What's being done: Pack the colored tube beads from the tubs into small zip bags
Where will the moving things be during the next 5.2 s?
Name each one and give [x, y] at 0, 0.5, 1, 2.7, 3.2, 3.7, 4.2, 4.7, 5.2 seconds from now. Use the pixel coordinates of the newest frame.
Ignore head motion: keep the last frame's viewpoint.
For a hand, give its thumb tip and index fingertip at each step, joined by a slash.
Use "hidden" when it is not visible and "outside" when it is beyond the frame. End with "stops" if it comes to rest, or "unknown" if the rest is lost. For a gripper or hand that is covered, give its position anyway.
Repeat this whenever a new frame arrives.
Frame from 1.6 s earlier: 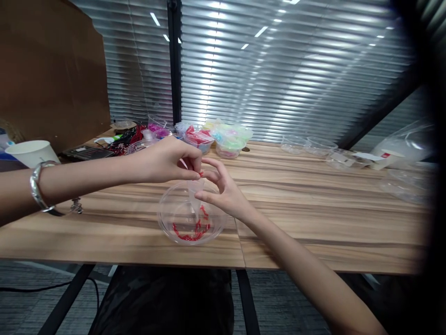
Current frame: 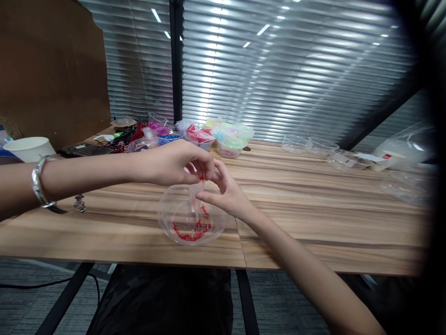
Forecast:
small clear zip bag: [197, 194] [196, 194] [196, 193] [198, 185] [197, 185] [197, 185] [200, 183] [199, 187] [197, 194]
clear round plastic tub: [192, 213] [192, 213] [192, 213] hidden [186, 209] stops
red tube beads: [192, 234] [192, 234] [192, 234] hidden [189, 228] [186, 229] [182, 231] stops
right hand: [195, 197]/[201, 161] [195, 197]/[201, 161] [195, 197]/[199, 160] [198, 186]/[202, 164] [197, 189]/[200, 166] [196, 189]/[200, 165] [199, 186]/[202, 163] [198, 188]/[201, 163] [200, 192]/[197, 167]

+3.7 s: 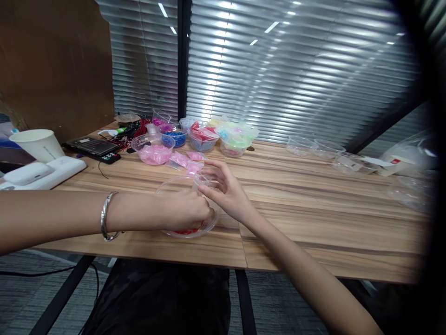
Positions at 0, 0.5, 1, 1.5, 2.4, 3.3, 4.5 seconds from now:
small clear zip bag: [200, 183] [203, 181] [202, 185] [200, 193] [198, 200] stops
right hand: [199, 187]/[204, 163] [202, 184]/[206, 161] [202, 186]/[205, 161] [203, 190]/[201, 165] [199, 197]/[197, 167] stops

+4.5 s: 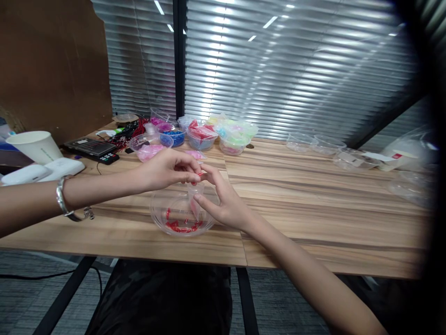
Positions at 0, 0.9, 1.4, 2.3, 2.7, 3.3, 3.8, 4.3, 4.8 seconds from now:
small clear zip bag: [195, 199] [196, 199] [198, 194] [201, 183] [201, 186] [200, 189] [199, 188] [200, 186] [200, 184]
left hand: [202, 178]/[201, 179] [201, 187]/[197, 181] [201, 171]/[202, 173] [187, 203]/[187, 214] [184, 208]/[183, 216] [185, 214]/[184, 231] [181, 214]/[180, 227] [185, 214]/[185, 224] [184, 210]/[188, 217]
right hand: [196, 197]/[194, 167] [196, 197]/[193, 168] [199, 189]/[198, 161] [199, 187]/[201, 163] stops

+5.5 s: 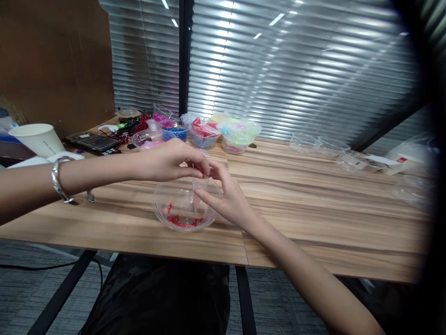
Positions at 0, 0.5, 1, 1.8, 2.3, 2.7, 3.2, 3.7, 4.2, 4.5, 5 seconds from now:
small clear zip bag: [199, 193] [198, 196] [197, 196] [199, 192] [199, 188] [203, 180] [201, 181] [201, 183] [201, 183] [202, 183] [198, 191]
red tube beads: [183, 222] [183, 222] [183, 222] [183, 222] [183, 222] [199, 214] [197, 215] [195, 216] [191, 216] [189, 207] [197, 197]
left hand: [201, 175]/[209, 177] [201, 179]/[205, 180] [204, 182]/[206, 182] [195, 178]/[199, 185] [171, 228]/[184, 232] [201, 214]/[199, 223] unknown

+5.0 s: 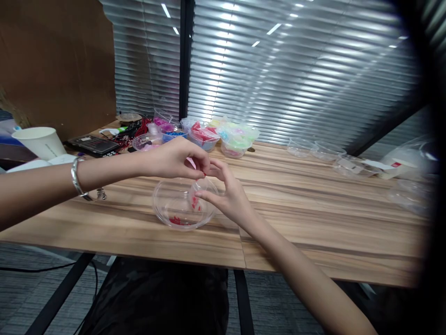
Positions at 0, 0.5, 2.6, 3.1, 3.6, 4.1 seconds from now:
clear round plastic tub: [185, 202] [185, 202] [179, 204] [177, 206] stops
red tube beads: [196, 200] [196, 202] [195, 202] [193, 199] [190, 195] [188, 192]
left hand: [203, 177]/[207, 176] [208, 179]/[209, 177] [182, 218]/[184, 223] unknown
right hand: [195, 195]/[204, 160] [195, 194]/[206, 159] [195, 195]/[201, 166] stops

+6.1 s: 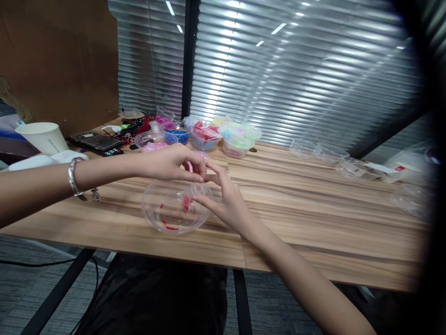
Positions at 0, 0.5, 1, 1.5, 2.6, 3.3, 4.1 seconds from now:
left hand: [203, 180]/[206, 182] [164, 189]/[163, 198] unknown
right hand: [193, 198]/[202, 162] [195, 198]/[201, 165] [195, 199]/[198, 169] [195, 199]/[197, 170] [194, 200]/[202, 164] [195, 200]/[199, 163] [195, 200]/[203, 161]

